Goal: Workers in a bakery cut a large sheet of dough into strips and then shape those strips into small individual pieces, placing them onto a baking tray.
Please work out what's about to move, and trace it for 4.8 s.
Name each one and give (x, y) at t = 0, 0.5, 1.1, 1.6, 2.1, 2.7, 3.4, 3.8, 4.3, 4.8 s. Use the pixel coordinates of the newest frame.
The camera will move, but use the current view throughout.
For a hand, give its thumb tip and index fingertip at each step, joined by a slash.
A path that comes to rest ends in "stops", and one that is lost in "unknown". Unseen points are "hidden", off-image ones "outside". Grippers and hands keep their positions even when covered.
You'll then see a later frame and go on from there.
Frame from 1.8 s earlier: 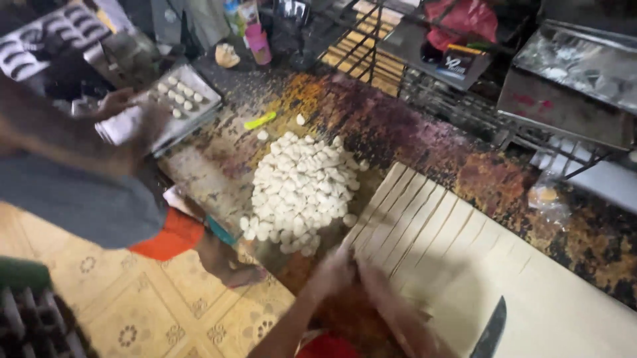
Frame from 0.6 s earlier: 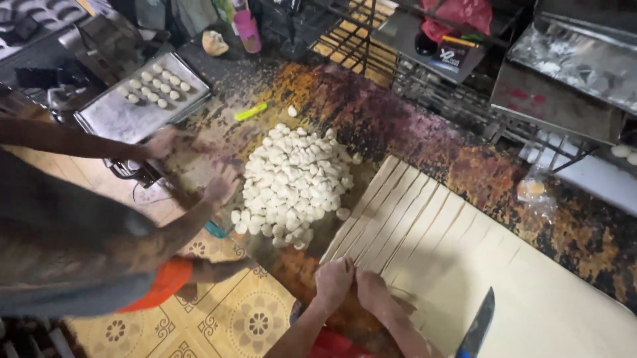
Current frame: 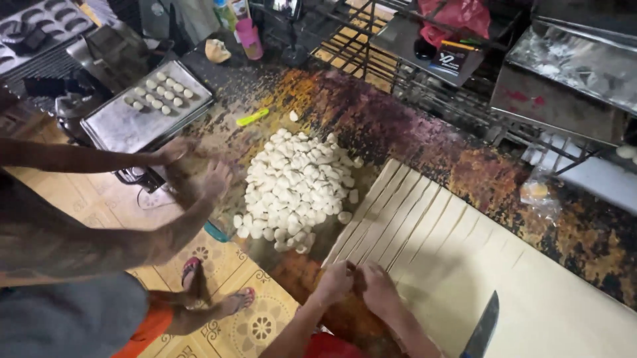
dough strip: (360, 278) (389, 323) (354, 268) (349, 269) (335, 291) hidden hidden hidden hidden hidden
left hand: (350, 272)/(351, 272) (339, 227)/(327, 229) (349, 259)/(345, 271) (346, 271)/(354, 271) (330, 232)/(324, 225) (348, 271)/(344, 285) (346, 280)/(347, 289) (343, 264)/(341, 276) (340, 267)/(340, 260) (357, 258)/(359, 254)
right hand: (360, 281)/(352, 269) (352, 270)/(357, 276) (360, 283)/(357, 287) (360, 275)/(351, 265) (331, 283)/(339, 291) (348, 292)/(351, 293) (343, 293)/(346, 281) (336, 299)/(340, 303) (386, 290)/(390, 297) (387, 299)/(391, 280)

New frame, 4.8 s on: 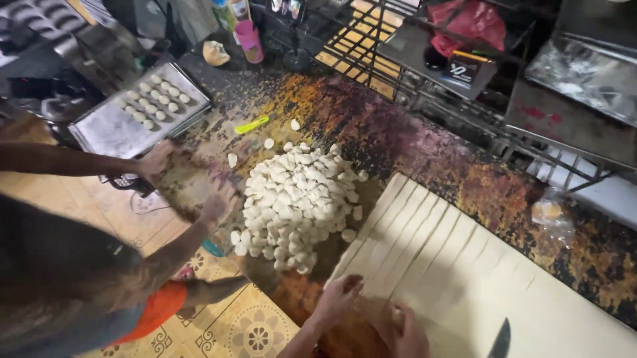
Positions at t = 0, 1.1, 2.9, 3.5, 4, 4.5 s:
dough strip: (365, 227) (367, 213) (429, 334) (451, 334) (440, 322) (445, 336)
left hand: (361, 286)/(363, 280) (393, 175)/(394, 161) (352, 323)/(350, 329) (342, 283)/(330, 258) (353, 312)/(349, 323) (357, 321)/(351, 325)
right hand: (392, 326)/(396, 305) (342, 252)/(345, 246) unknown

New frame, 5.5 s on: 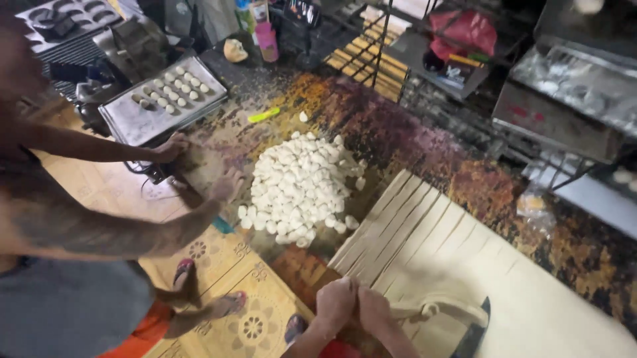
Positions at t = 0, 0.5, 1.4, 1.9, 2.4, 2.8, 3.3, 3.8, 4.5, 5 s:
dough strip: (438, 303) (444, 311) (433, 307) (426, 319) (426, 314) (421, 313) (415, 303) (413, 306) (404, 313) (365, 286)
left hand: (354, 281)/(351, 292) (348, 282)/(351, 274) (356, 287)/(353, 291) (336, 238)/(329, 226) (358, 273)/(354, 284) (356, 274)/(356, 271) (351, 246)/(343, 247) (367, 279)/(358, 288) (355, 281)/(358, 284) (362, 248)/(358, 261)
right hand: (359, 299)/(357, 294) (364, 276)/(361, 263) (357, 297)/(356, 286) (336, 299)/(344, 281) (355, 297)/(357, 294) (360, 273)/(357, 277) (352, 289)/(351, 290) (361, 299)/(365, 285) (367, 290)/(361, 274) (359, 283)/(367, 286)

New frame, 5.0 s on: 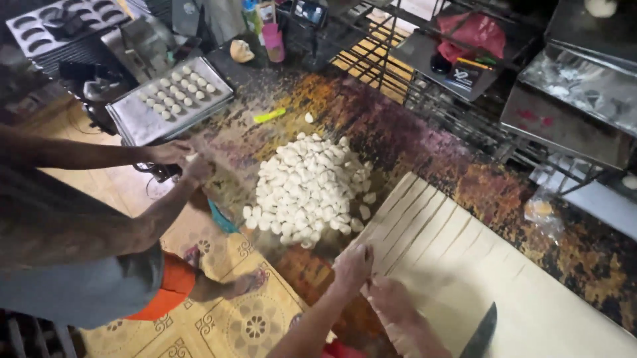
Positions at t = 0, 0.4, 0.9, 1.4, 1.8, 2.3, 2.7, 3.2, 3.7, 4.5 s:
dough strip: (370, 288) (382, 279) (405, 292) (362, 293) (360, 279) (357, 293) (360, 285) (374, 289) hidden hidden
left hand: (368, 250)/(363, 263) (351, 263)/(357, 255) (365, 274)/(362, 287) (358, 254)/(353, 264) (352, 285)/(359, 272) (350, 264)/(347, 272) (362, 286)/(365, 287) (370, 278)/(364, 291) (361, 273)/(351, 256) (349, 247)/(332, 224)
right hand: (365, 285)/(372, 288) (365, 264)/(371, 256) (376, 298)/(371, 279) (356, 297)/(361, 298) (369, 287)/(363, 278) (341, 314)/(345, 299) (353, 301)/(360, 282) (367, 297)/(369, 299) (374, 293)/(371, 268) (350, 294)/(361, 275)

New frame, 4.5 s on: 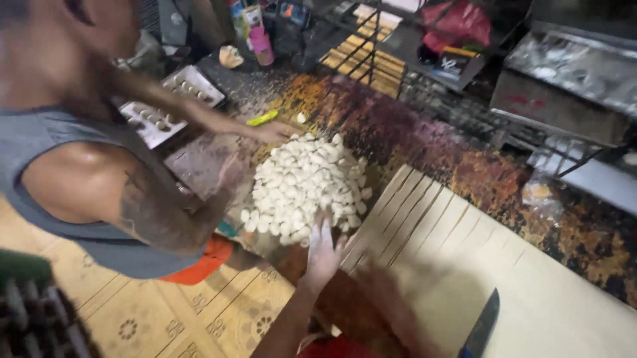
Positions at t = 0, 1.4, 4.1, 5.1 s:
dough strip: (374, 212) (374, 212) (416, 276) (414, 277)
left hand: (347, 241)/(329, 219) (356, 308)/(357, 300) (325, 291)/(323, 304) (336, 289)/(334, 277)
right hand: (349, 287)/(359, 268) (391, 306)/(390, 299) (372, 302)/(374, 299) (334, 299)/(330, 293)

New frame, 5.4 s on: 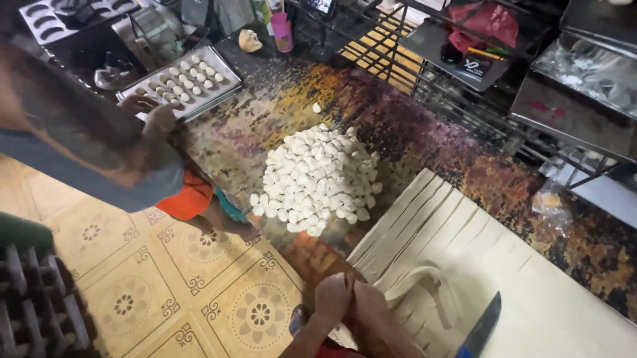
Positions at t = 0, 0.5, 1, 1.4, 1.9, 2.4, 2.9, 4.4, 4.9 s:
dough strip: (423, 271) (429, 279) (422, 280) (426, 283) (432, 291) (424, 286) (432, 299) (418, 303) (413, 299)
left hand: (347, 276)/(344, 291) (346, 277)/(345, 260) (341, 255)/(338, 263) (350, 283)/(349, 287) (347, 246)/(331, 228) (350, 258)/(346, 274) (356, 275)/(356, 282) (356, 275)/(359, 276) (347, 234)/(340, 235)
right hand: (346, 300)/(350, 292) (365, 273)/(356, 263) (345, 295)/(352, 299) (359, 289)/(354, 283) (346, 268)/(346, 262) (352, 292)/(352, 288) (359, 291)/(353, 274) (361, 287)/(356, 266) (344, 274)/(358, 286)

